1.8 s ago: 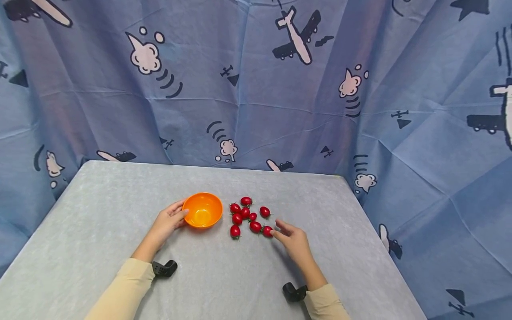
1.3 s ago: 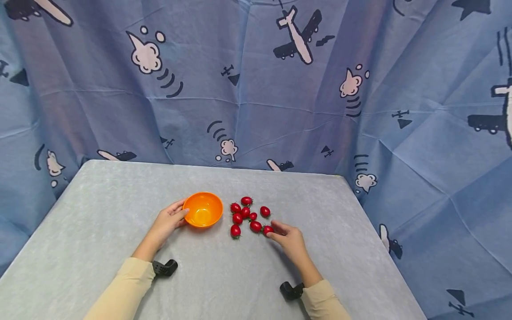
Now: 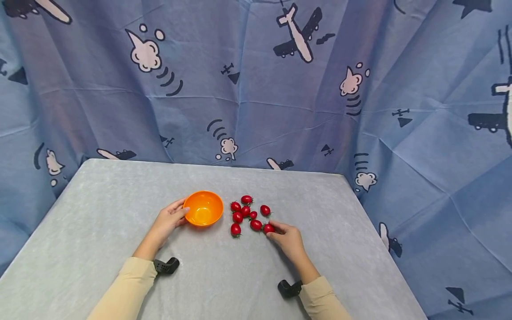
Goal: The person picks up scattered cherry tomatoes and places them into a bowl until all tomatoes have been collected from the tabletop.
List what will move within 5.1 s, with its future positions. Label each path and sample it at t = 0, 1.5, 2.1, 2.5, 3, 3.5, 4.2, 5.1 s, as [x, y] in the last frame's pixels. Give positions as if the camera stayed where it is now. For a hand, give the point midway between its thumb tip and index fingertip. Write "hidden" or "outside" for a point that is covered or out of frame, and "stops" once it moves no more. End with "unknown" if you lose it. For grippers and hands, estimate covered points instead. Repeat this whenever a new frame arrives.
red cherry tomato: [269, 228] [261, 220] [245, 211] [238, 209] [229, 206] [220, 204] [215, 205] [205, 205]
right hand: [276, 227] [269, 216] [253, 209] [246, 207] [237, 204] [228, 202] [224, 203] [213, 204]

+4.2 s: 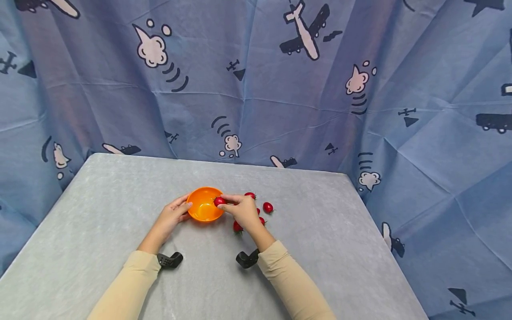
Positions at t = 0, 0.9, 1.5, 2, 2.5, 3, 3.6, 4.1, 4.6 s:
red cherry tomato: [219, 202] [209, 202] [203, 203] [202, 206] [202, 207] [201, 208] stops
right hand: [227, 200] [217, 200] [212, 202] [211, 204] [211, 205] [209, 207] stops

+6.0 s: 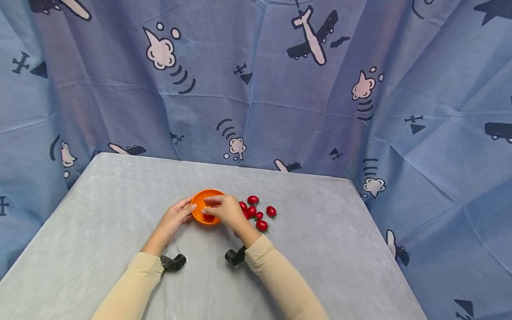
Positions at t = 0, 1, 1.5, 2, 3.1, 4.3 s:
right hand: [212, 206] [242, 200] [257, 205] [267, 210] [273, 215] [272, 222]

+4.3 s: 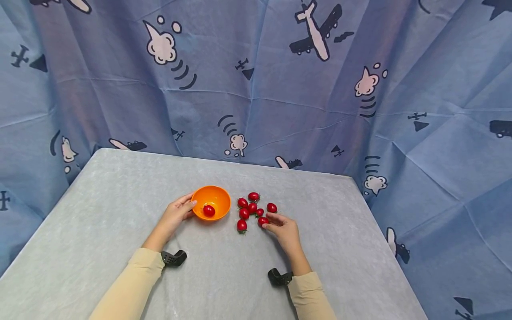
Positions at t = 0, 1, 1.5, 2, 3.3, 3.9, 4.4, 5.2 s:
red cherry tomato: [263, 221] [263, 221] [265, 219] [260, 214] [238, 200] [230, 196] [223, 194] [214, 194]
right hand: [273, 219] [270, 219] [272, 218] [268, 213] [246, 199] [238, 194] [231, 193] [222, 194]

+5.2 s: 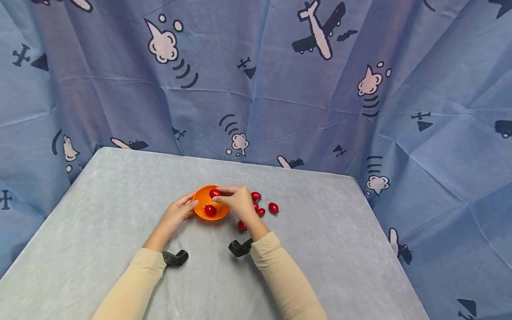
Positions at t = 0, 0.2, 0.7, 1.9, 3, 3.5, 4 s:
red cherry tomato: [215, 194] [213, 196] [209, 199] [207, 201] stops
right hand: [223, 194] [221, 195] stops

